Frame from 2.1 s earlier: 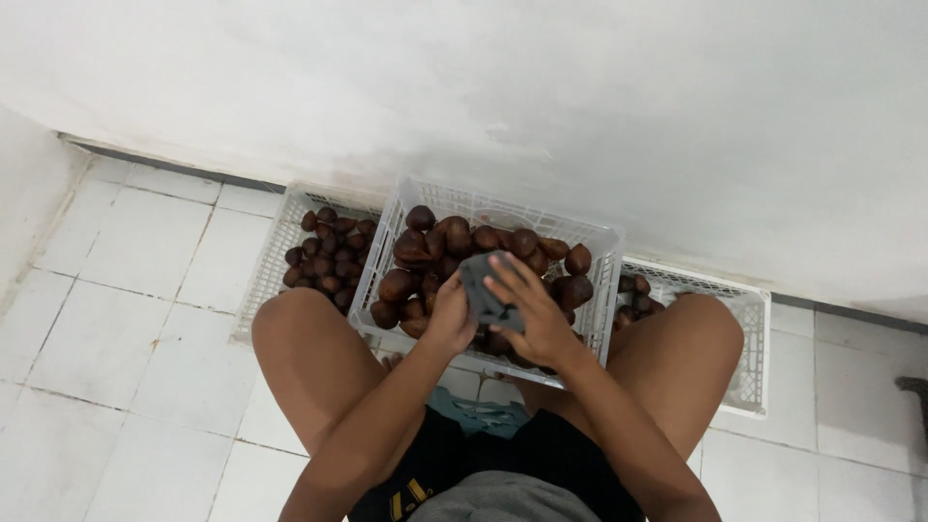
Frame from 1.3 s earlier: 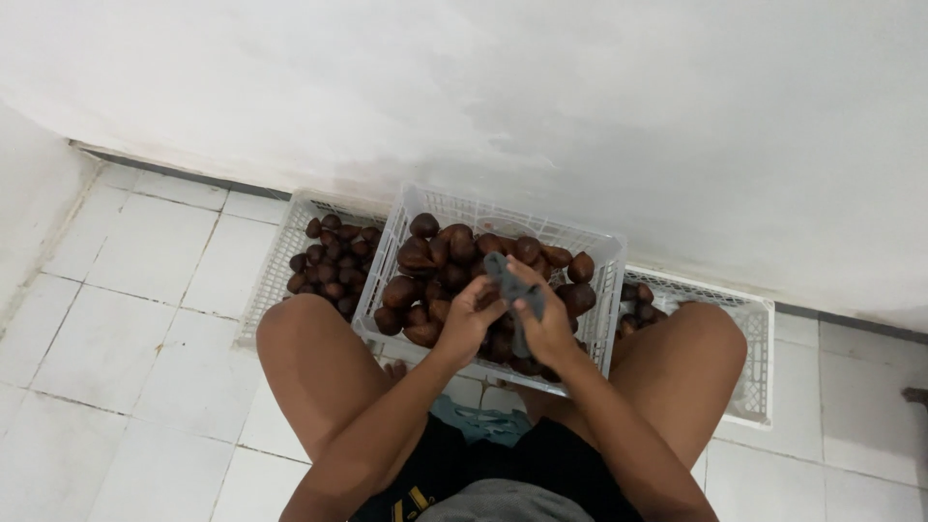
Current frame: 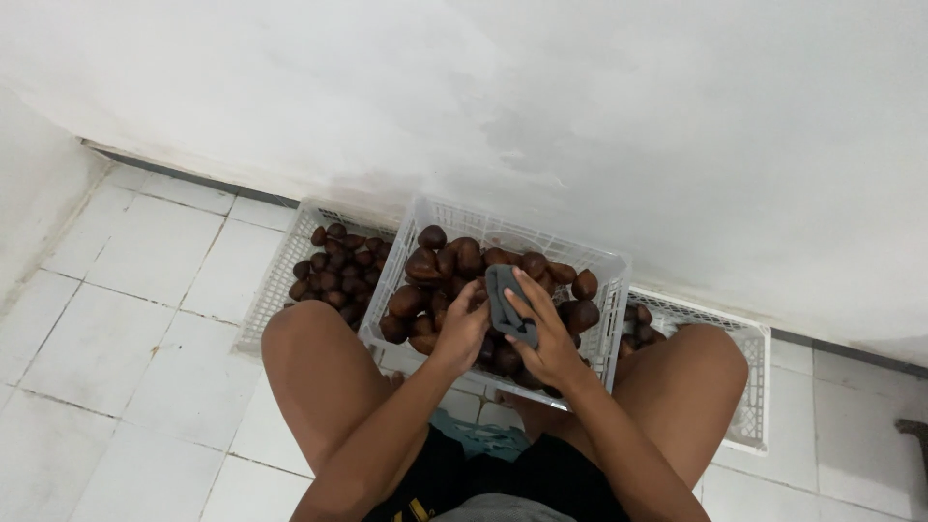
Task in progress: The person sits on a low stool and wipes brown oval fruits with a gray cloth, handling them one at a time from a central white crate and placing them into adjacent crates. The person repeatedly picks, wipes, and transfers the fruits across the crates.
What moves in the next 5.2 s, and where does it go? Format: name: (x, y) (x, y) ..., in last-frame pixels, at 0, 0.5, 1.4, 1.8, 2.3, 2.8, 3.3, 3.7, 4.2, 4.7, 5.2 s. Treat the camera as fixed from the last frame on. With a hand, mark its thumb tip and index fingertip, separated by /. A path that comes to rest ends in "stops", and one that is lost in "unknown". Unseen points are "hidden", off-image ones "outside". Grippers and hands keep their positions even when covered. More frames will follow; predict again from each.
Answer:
gray cloth: (506, 302) (504, 303) (536, 314) (524, 307) (553, 305) (537, 326) (526, 311) (542, 323) (517, 309) (516, 316) (409, 321)
brown oval fruit: hidden hidden (511, 311) (505, 320) (516, 308) (519, 330) (508, 326) (526, 326) (493, 315) (481, 304) (389, 304)
left hand: (503, 287)/(498, 275) (510, 301)/(508, 284) (520, 320)/(512, 293) (518, 325)/(510, 316) (525, 320)/(516, 297) (523, 339)/(529, 323) (520, 333)/(516, 322) (529, 335)/(534, 317) (512, 325)/(504, 306) (490, 318)/(479, 289) (310, 322)/(313, 320)
right hand: (504, 327)/(505, 288) (506, 325)/(507, 281) (554, 290)/(539, 301) (528, 312)/(522, 282) (574, 288)/(559, 311) (543, 292)/(523, 320) (529, 319)/(527, 284) (554, 286)/(534, 311) (513, 325)/(516, 286) (512, 289)/(506, 300) (389, 290)/(418, 286)

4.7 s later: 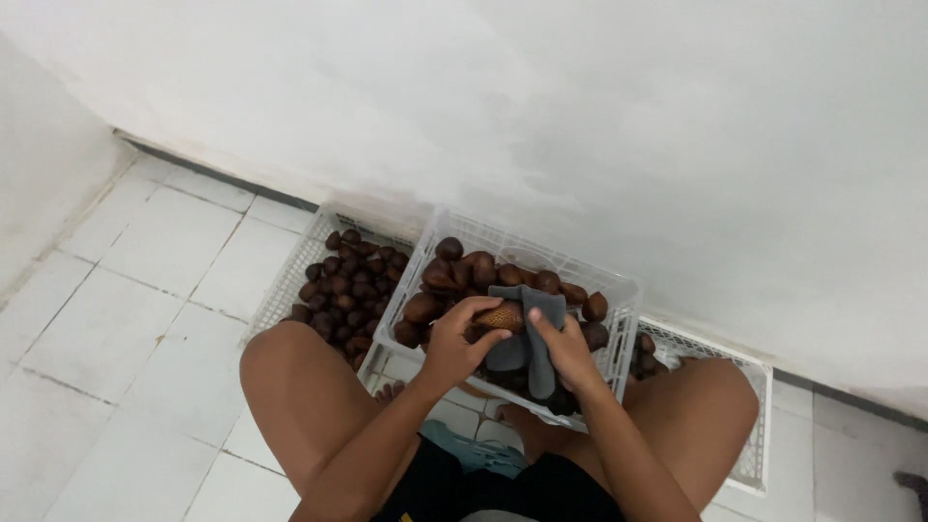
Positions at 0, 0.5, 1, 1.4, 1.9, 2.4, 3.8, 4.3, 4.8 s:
gray cloth: (531, 331) (428, 325) (339, 378) (354, 361) (341, 337) (317, 336) (530, 318) (598, 304) (553, 334)
brown oval fruit: (500, 315) (411, 307) (322, 355) (344, 343) hidden hidden hidden hidden hidden
left hand: (508, 330)/(500, 300) (336, 317)/(340, 315) (254, 323)/(263, 325) (256, 309)/(240, 290) (252, 299)/(234, 281) (260, 298)/(247, 282) (528, 307)/(523, 305) (519, 303)/(513, 284) (564, 321)/(556, 314)
right hand: (529, 304)/(522, 314) (414, 293)/(439, 293) (321, 334)/(339, 355) (337, 323)/(362, 346) (329, 313)/(338, 330) (307, 310)/(321, 323) (567, 330)/(597, 290) (614, 313)/(624, 293) (552, 347)/(553, 324)

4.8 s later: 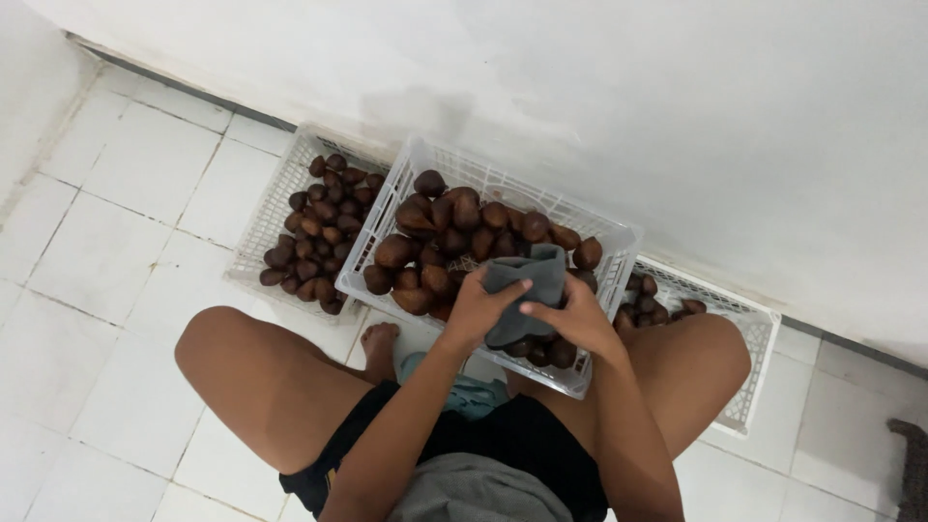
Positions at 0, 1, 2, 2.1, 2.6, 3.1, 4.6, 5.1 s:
gray cloth: (523, 290) (628, 245) (539, 271) (548, 270) (530, 295) (554, 279) (547, 307) (543, 295)
brown oval fruit: (465, 209) (468, 209) (496, 274) (498, 276) (503, 284) (510, 278) (510, 321) (504, 305)
left hand: (534, 278)/(529, 268) (482, 219)/(473, 204) (497, 279)/(493, 241) (493, 277)/(490, 246) (501, 281)/(501, 239) (511, 291)/(506, 264) (532, 326)/(520, 322) (511, 305)/(507, 287)
right hand: (521, 305)/(527, 278) (645, 238)/(645, 231) (576, 266)/(544, 247) (594, 263)/(557, 243) (532, 282)/(525, 274) (530, 294)/(548, 279) (569, 338)/(551, 288) (555, 316)/(565, 289)

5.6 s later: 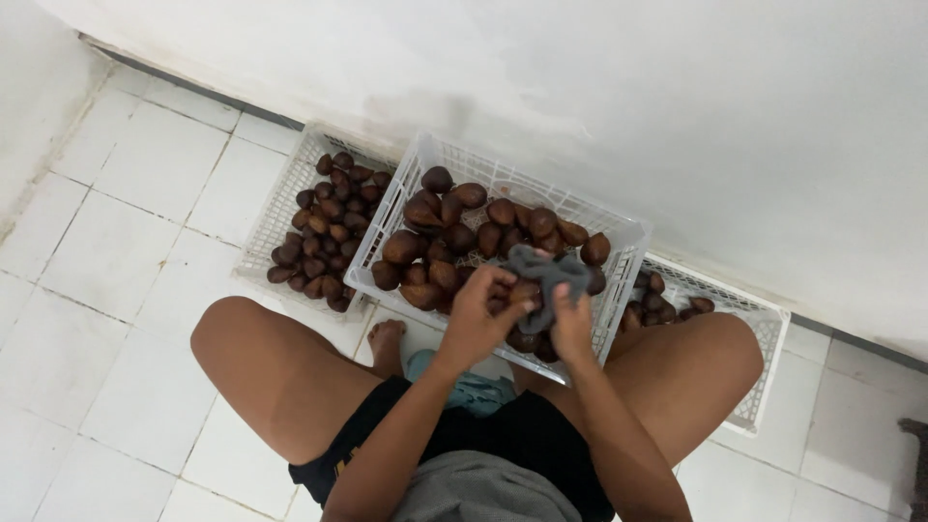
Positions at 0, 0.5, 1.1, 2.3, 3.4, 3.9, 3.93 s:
gray cloth: (550, 281) (568, 276) (561, 288) (617, 264) (559, 280) (543, 283) (542, 283)
brown oval fruit: (522, 294) (530, 282) (520, 286) (500, 268) (526, 287) (519, 279) (516, 278)
left hand: (533, 305)/(515, 281) (535, 308)/(526, 258) (528, 301)/(514, 265) (488, 271)/(489, 259) (525, 296)/(523, 275) (516, 286)/(507, 264) (515, 286)/(504, 261)
right hand: (556, 279)/(552, 278) (594, 243)/(570, 267) (548, 269)/(554, 270) (671, 261)/(637, 235) (586, 253)/(563, 255) (564, 265)/(546, 265) (568, 264)/(548, 261)

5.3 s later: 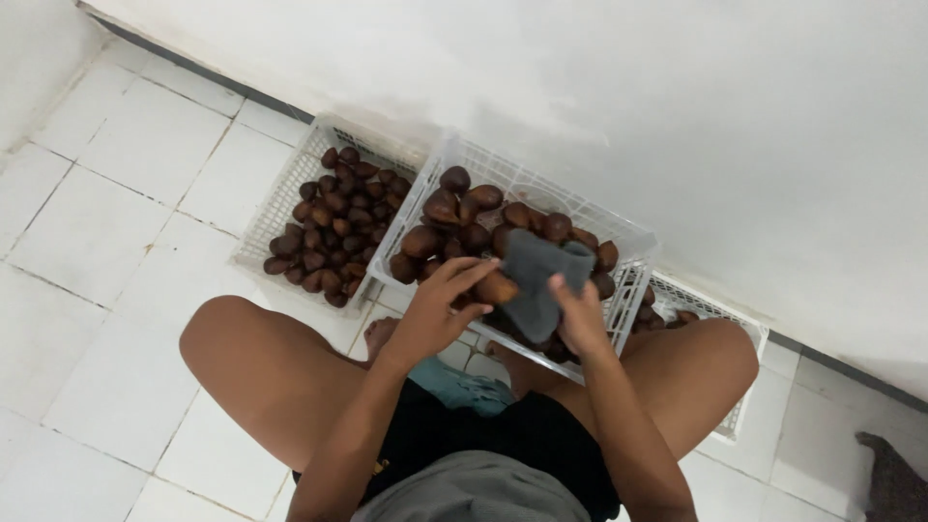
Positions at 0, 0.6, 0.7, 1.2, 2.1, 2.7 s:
gray cloth: (544, 280) (357, 281) (331, 295) (353, 290) (335, 260) (244, 199)
brown oval fruit: (496, 287) (334, 264) (313, 275) hidden hidden hidden
left hand: (491, 304)/(499, 261) (263, 199)/(253, 168) (237, 175)/(233, 165) (257, 213)/(243, 190) (273, 200)/(257, 177) (227, 163)/(233, 166)
right hand: (549, 268)/(558, 263) (342, 266)/(355, 254) (316, 273)/(322, 278) (353, 270)/(361, 287) (317, 243)/(329, 254) (223, 192)/(260, 184)

